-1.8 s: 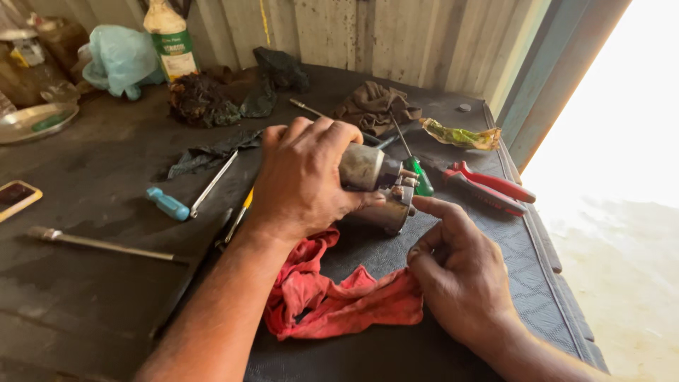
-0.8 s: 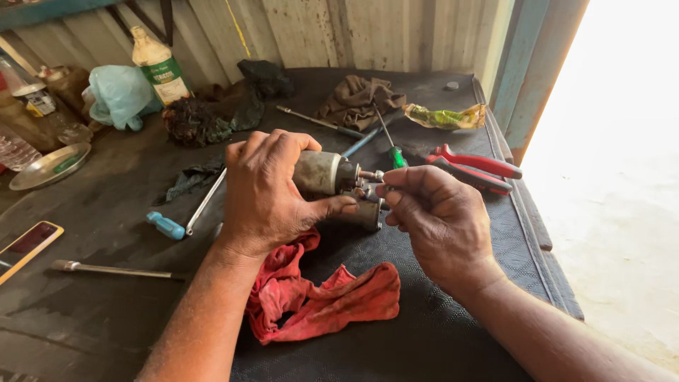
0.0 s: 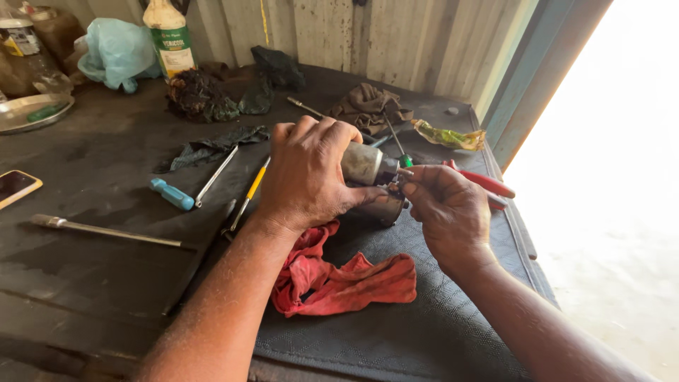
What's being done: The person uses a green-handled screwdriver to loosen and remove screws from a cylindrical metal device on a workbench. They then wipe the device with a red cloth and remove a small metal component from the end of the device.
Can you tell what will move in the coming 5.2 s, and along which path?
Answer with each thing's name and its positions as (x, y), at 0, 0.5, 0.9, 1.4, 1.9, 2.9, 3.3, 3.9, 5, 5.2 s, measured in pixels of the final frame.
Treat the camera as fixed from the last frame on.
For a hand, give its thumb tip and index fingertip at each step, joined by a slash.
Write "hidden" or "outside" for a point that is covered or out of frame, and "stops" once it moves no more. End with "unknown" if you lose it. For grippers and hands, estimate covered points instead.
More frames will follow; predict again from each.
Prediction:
cylindrical metal starter motor: (363, 183) (355, 180) (362, 174) (362, 168) (361, 166) (362, 166) (365, 167) (363, 167) (379, 197) (376, 197)
left hand: (384, 198)/(356, 142) (377, 195)/(353, 137) (374, 186)/(358, 130) (376, 175)/(359, 121) (374, 174)/(358, 122) (377, 175)/(357, 124) (376, 175)/(359, 123) (382, 176)/(358, 121) (401, 198)/(374, 137) (396, 215)/(374, 139)
right hand: (407, 187)/(406, 175) (401, 182)/(400, 171) (435, 175)/(427, 167) (394, 177)/(397, 169) (397, 170)/(406, 166) (390, 173)/(400, 167) (397, 171)/(403, 169) (395, 186)/(398, 179) (399, 210)/(387, 199) (400, 210)/(386, 198)

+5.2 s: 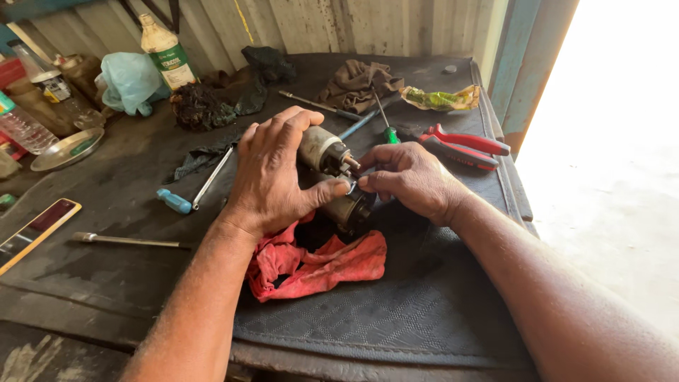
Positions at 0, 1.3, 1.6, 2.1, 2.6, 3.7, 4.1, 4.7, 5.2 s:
cylindrical metal starter motor: (327, 175) (325, 177) (324, 175) (321, 174) (320, 174) (327, 172) (323, 172) (294, 192) (285, 168)
left hand: (349, 190)/(317, 118) (342, 187)/(316, 119) (338, 189)/(316, 118) (334, 187)/(312, 112) (338, 181)/(310, 116) (341, 177)/(317, 114) (339, 194)/(318, 111) (312, 212)/(281, 168) (304, 184)/(252, 147)
right hand: (364, 185)/(354, 175) (359, 179)/(355, 173) (360, 179)/(355, 170) (356, 176)/(352, 175) (361, 170)/(360, 175) (357, 168)/(357, 176) (360, 174)/(353, 170) (349, 168)/(341, 179) (334, 158)/(320, 184)

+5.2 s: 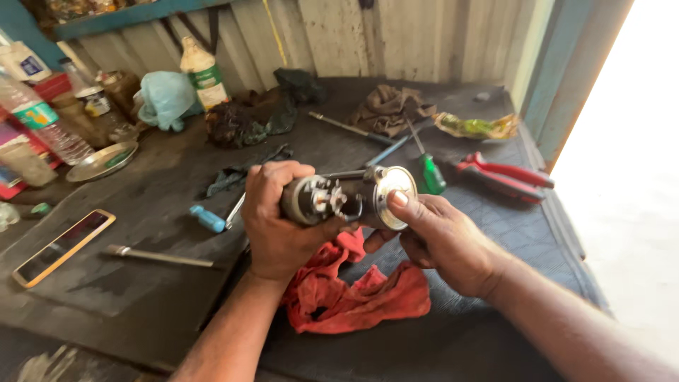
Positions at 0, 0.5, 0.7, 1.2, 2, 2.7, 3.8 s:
cylindrical metal starter motor: (337, 197) (353, 193) (358, 189) (354, 187) (347, 183) (337, 185) (352, 189)
left hand: (355, 214)/(307, 175) (369, 224)/(334, 188) (379, 238)/(344, 189) (377, 234)/(362, 203) (366, 223)/(354, 188) (367, 229)/(348, 196) (379, 238)/(360, 198)
right hand: (391, 190)/(368, 214) (397, 194)/(391, 168) (406, 185)/(404, 149) (409, 184)/(406, 136) (389, 209)/(390, 209) (383, 209)/(385, 226) (392, 216)/(399, 244)

